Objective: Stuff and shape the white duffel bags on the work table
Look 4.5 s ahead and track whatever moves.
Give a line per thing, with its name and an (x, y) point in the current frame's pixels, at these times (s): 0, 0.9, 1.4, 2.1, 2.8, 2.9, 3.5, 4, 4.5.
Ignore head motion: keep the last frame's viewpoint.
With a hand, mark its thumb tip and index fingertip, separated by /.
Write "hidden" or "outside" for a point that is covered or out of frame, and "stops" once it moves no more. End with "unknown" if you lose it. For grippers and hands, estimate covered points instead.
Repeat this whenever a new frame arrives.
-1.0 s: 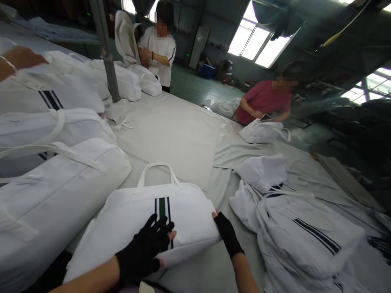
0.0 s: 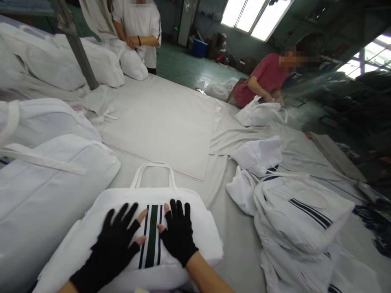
stuffed white duffel bag with stripes: (141, 238) (154, 230) (155, 224) (135, 249) (148, 264) (148, 262) (151, 264) (169, 270) (166, 263)
right hand: (161, 222)/(166, 200) (197, 197)/(199, 191) (214, 207)/(211, 201) (220, 249)/(218, 239) (203, 275)/(205, 259) (199, 281)/(201, 264) outside (215, 288)/(215, 266) (212, 266)/(212, 261)

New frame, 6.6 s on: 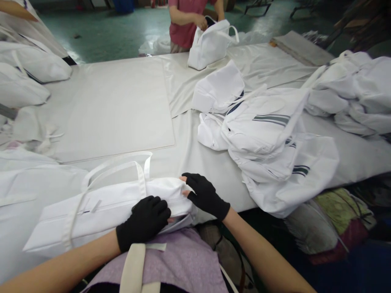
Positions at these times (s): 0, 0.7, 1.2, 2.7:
stuffed white duffel bag with stripes: (113, 218) (120, 216) (114, 212) (118, 210)
left hand: (168, 214)/(164, 215) (162, 190)/(161, 192) (164, 188)/(164, 180) (159, 181)/(162, 183)
right hand: (184, 192)/(180, 181) (182, 189)/(181, 187) (179, 186)/(179, 187) (171, 184)/(170, 180)

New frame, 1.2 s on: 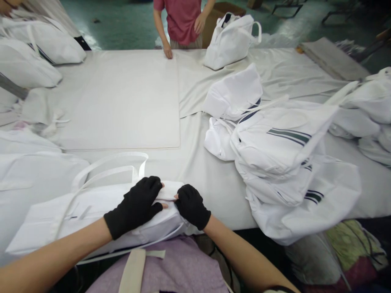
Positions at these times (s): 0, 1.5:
left hand: (161, 199)/(162, 190) (156, 190)/(160, 191)
right hand: (177, 197)/(177, 198) (169, 194)/(168, 189)

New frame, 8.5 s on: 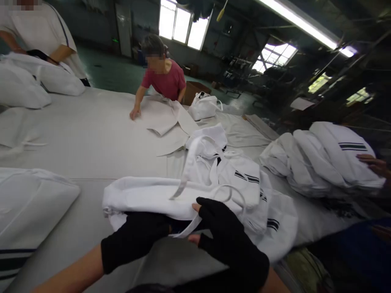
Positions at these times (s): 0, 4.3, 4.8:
unstuffed white duffel bag with stripes: (174, 216) (155, 151) (155, 151)
left hand: (160, 227)/(169, 224) (131, 181)/(128, 176) (128, 184)/(126, 173)

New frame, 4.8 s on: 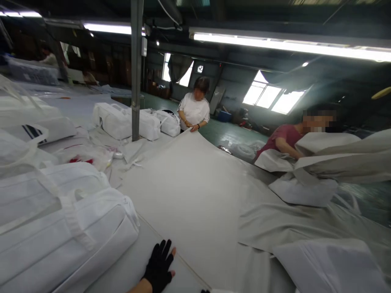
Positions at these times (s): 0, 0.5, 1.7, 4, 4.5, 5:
large sheet of stuffing paper: (186, 203) (186, 203) (172, 188) (170, 192) (165, 191) (169, 193)
left hand: (171, 274)/(175, 248) (167, 271)/(172, 252) (205, 267)/(201, 260) (202, 246)/(210, 226) (176, 235)/(177, 230) (180, 236)/(177, 233)

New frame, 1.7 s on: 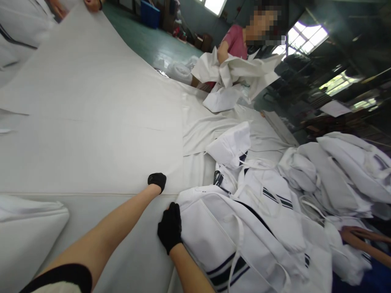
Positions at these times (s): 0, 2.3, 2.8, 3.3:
large sheet of stuffing paper: (98, 138) (90, 145) (83, 147) (97, 146)
left hand: (164, 183)/(160, 181) (154, 176)/(157, 157) (124, 182)/(125, 176) (132, 179)/(129, 176)
right hand: (162, 223)/(167, 208) (138, 212)/(135, 200) (163, 201)/(160, 193) (172, 183)/(171, 182)

